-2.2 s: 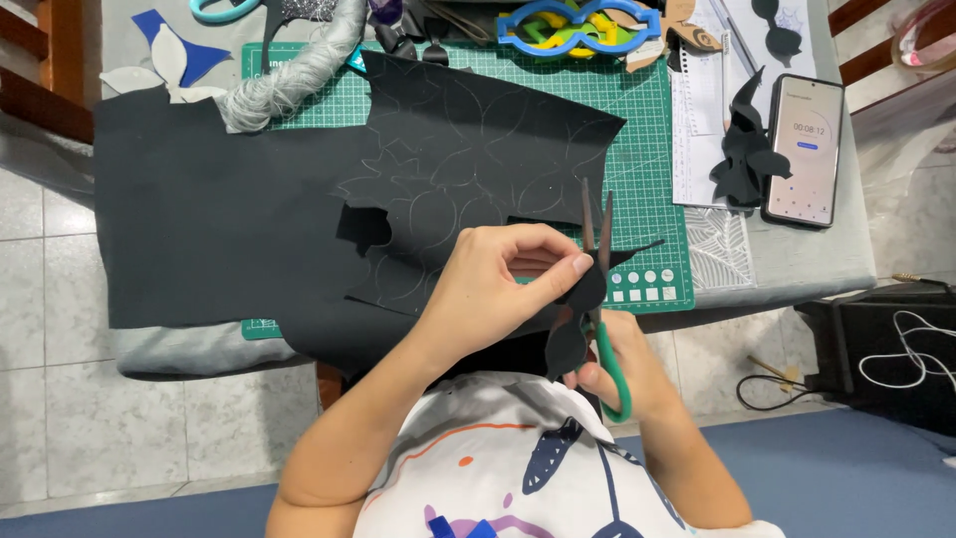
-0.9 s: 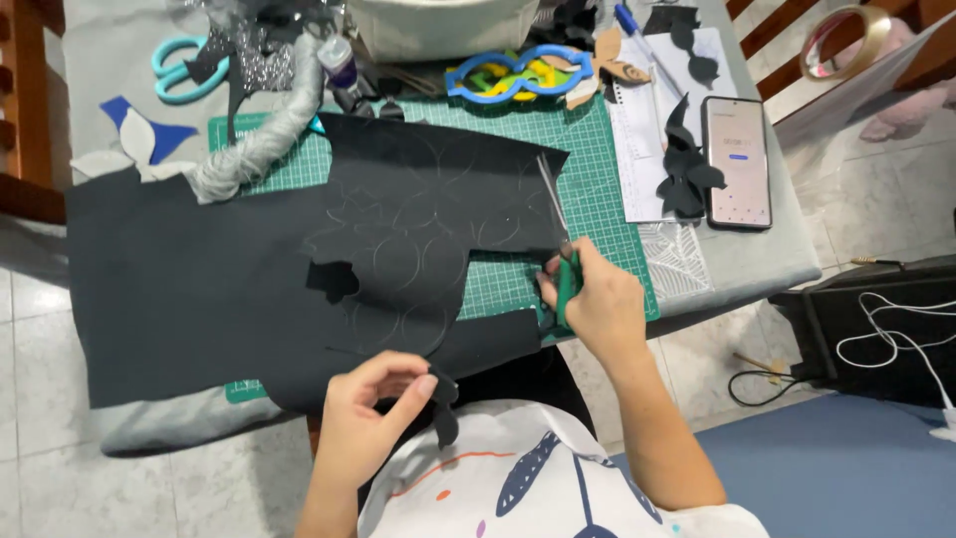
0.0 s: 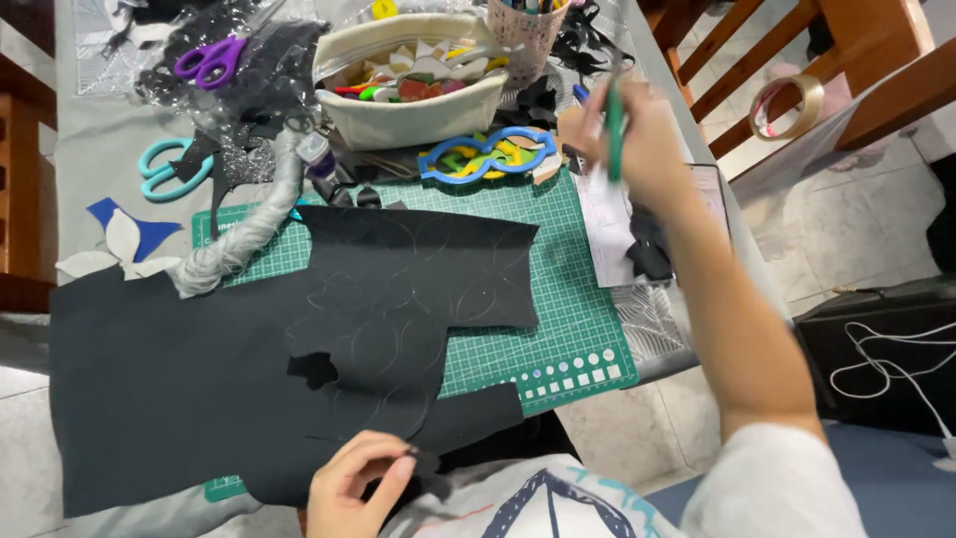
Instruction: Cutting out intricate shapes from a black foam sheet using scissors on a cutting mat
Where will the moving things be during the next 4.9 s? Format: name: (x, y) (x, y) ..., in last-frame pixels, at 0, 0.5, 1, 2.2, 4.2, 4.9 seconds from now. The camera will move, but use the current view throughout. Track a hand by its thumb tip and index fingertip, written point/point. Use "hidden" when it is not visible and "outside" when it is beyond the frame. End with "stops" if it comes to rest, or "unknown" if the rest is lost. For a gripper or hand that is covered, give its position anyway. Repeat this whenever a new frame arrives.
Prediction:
green-handled scissors: (614, 99) (672, 239) (702, 54) (547, 392) hidden (579, 349)
black foam sheet with traced outlines: (403, 296) (403, 296) (403, 296) (400, 302) (427, 292) (430, 295)
small black foam leaf cutout: (424, 472) (617, 261) (626, 126) stops
left hand: (408, 457)/(410, 457) (508, 398)/(511, 374) (395, 472)/(399, 477) (337, 422)/(313, 396) (488, 410)/(490, 404) (503, 404)/(497, 378)
right hand: (587, 127)/(587, 116) (613, 260)/(633, 251) (665, 69)/(684, 72) (517, 440)/(519, 420) unknown

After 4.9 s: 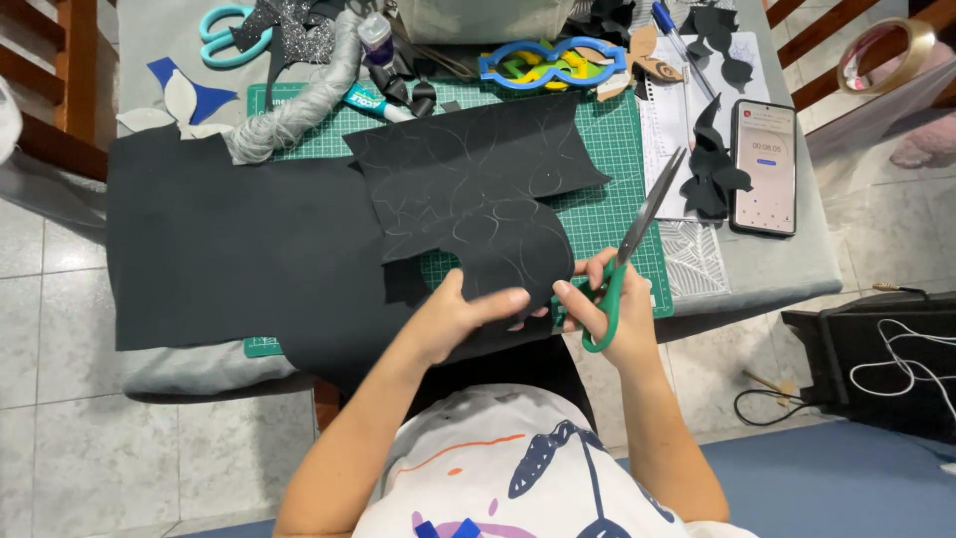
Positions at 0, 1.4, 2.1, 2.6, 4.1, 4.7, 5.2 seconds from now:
green-handled scissors: (620, 260) (572, 336) (573, 339) (574, 341) (571, 329) stops
black foam sheet with traced outlines: (475, 191) (475, 215) (477, 216) (478, 209) (468, 230) stops
left hand: (538, 297)/(531, 279) (542, 303)/(494, 305) (541, 302)/(530, 276) (543, 292)/(519, 252) (543, 305)/(524, 299) (541, 305)/(520, 287) (547, 302)/(523, 276)
right hand: (562, 285)/(593, 287) (568, 391)/(564, 382) (566, 390)/(568, 389) (555, 392)/(562, 391) (558, 372)/(538, 377) (565, 373)/(555, 377) (571, 374)/(556, 376)

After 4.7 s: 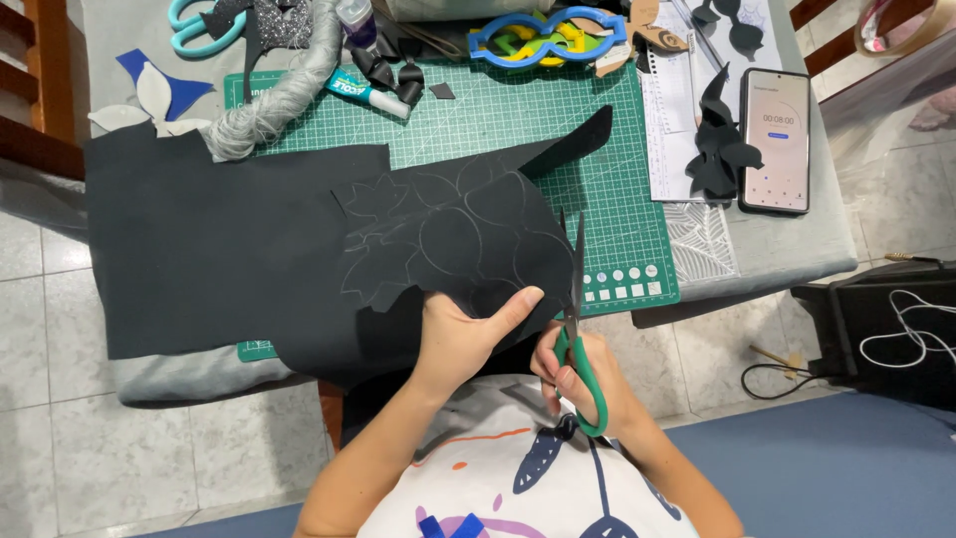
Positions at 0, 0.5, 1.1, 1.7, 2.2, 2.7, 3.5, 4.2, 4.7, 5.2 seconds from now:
black foam sheet with traced outlines: (460, 218) (460, 219) (461, 220) (460, 222) (461, 226) (460, 239) (451, 233) stops
left hand: (534, 302)/(512, 283) (538, 300)/(514, 272) (527, 299)/(502, 259) (522, 307)/(501, 261) (520, 315)/(500, 262) (482, 321)/(481, 262) (503, 308)/(451, 312) (517, 296)/(462, 291) (517, 313)/(468, 278) (512, 313)/(467, 268)
right hand: (559, 373)/(551, 375) (566, 374)/(552, 373) (559, 387)/(551, 385) (563, 386)/(563, 387) (572, 389)/(569, 384) (567, 391)/(582, 389) (571, 391)/(576, 384) (571, 402)/(582, 379) (572, 408)/(581, 376) (570, 405)/(593, 376)

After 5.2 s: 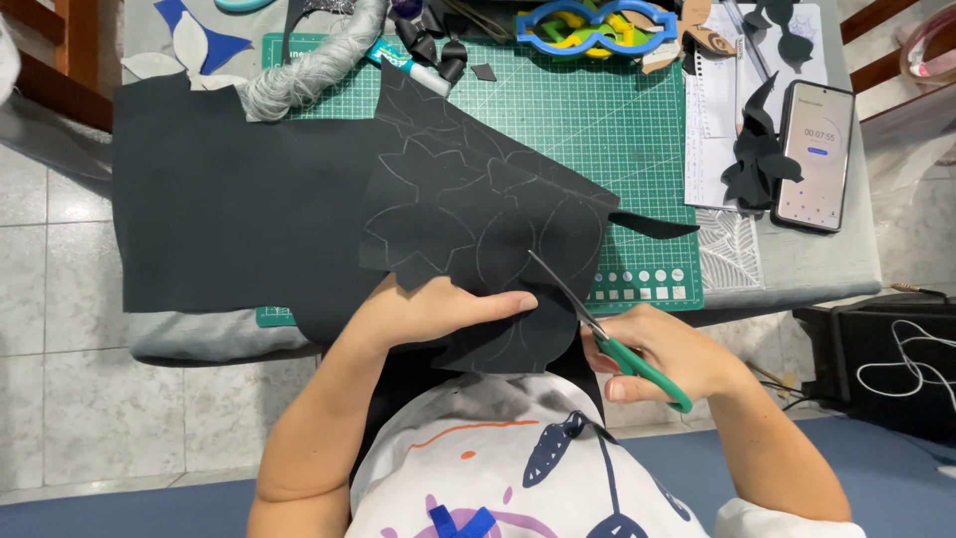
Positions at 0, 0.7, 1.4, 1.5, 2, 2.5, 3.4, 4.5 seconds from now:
green-handled scissors: (596, 330) (591, 326) (577, 339) (576, 341) (575, 347) (580, 343) (595, 344) (583, 363)
black foam sheet with traced outlines: (490, 218) (496, 223) (469, 209) (469, 208) (468, 209) (500, 227) (528, 229) (479, 229)
left hand: (552, 298)/(500, 249) (567, 277)/(490, 256) (536, 290)/(516, 263) (536, 290)/(516, 261) (537, 287)/(513, 267) (380, 194)/(452, 205) (524, 256)/(510, 234) (541, 282)/(514, 265)
right hand: (598, 396)/(617, 371) (578, 379)/(601, 373) (530, 385)/(547, 393) (529, 385)/(546, 393) (524, 376)/(546, 383) (554, 381)/(579, 387) (564, 383)/(586, 393) (527, 373)/(530, 369)

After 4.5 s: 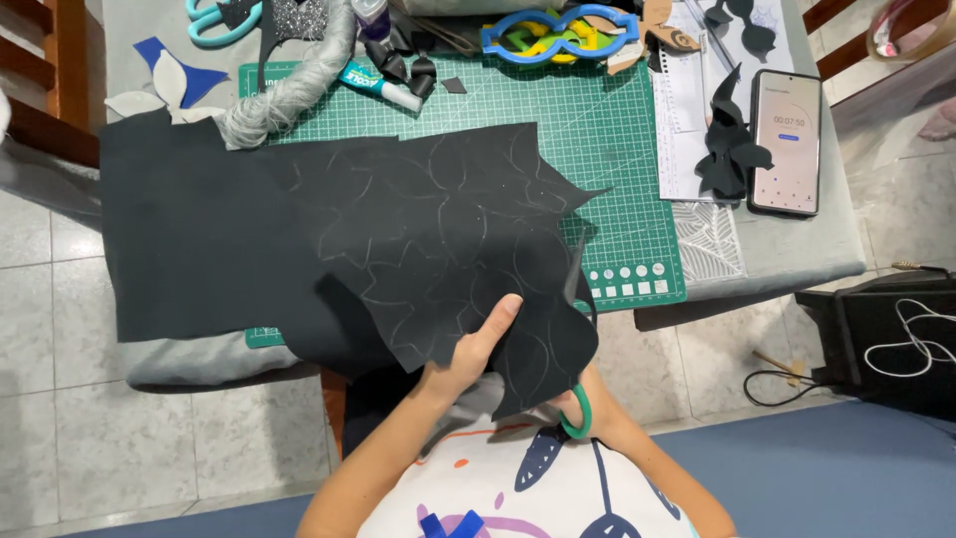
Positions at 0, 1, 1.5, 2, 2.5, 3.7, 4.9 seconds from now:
green-handled scissors: (572, 366) (593, 387) (576, 359) (592, 384) (592, 381) (584, 366) (584, 347)
black foam sheet with traced outlines: (456, 242) (454, 252) (448, 268) (446, 267) (449, 267) (460, 258) (472, 254)
left hand: (517, 290)/(494, 275) (515, 303)/(509, 286) (531, 323)/(530, 367) (515, 316)/(509, 289) (521, 327)/(509, 293) (510, 313)/(505, 287) (503, 313)/(497, 280)
right hand: (518, 381)/(520, 376) (537, 394)/(538, 363) (535, 390)/(521, 385) (551, 390)/(541, 397) (555, 384)/(538, 384) (574, 371)/(546, 333) (582, 389)/(571, 394)

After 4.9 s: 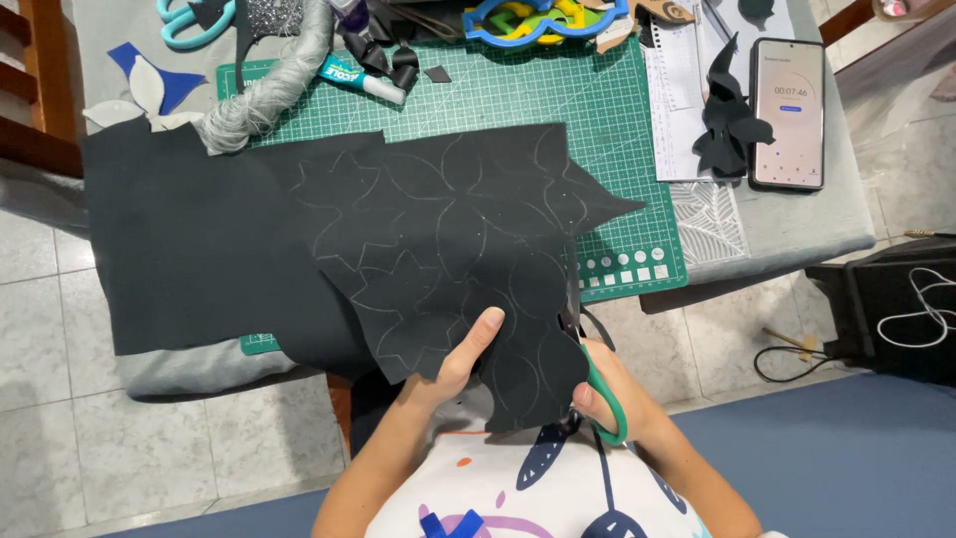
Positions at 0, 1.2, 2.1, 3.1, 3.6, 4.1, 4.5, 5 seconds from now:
green-handled scissors: (580, 342) (576, 340) (571, 340) (574, 352) (579, 358) (587, 365) (591, 364) (569, 364)
black foam sheet with traced outlines: (460, 251) (467, 248) (474, 243) (473, 250) (481, 252) (487, 259) (487, 258) (484, 266)
left hand: (495, 311)/(488, 276) (492, 323)/(473, 279) (486, 318)/(473, 269) (483, 330)/(477, 281) (483, 332)/(479, 294) (481, 334)/(474, 292) (482, 330)/(474, 300) (497, 349)/(497, 317)
right hand: (577, 387)/(569, 390) (576, 391)/(558, 399) (577, 405)/(567, 396) (591, 413)/(577, 399) (588, 420)/(593, 409) (589, 428)/(607, 409) (581, 429)/(615, 411) (573, 411)/(566, 406)

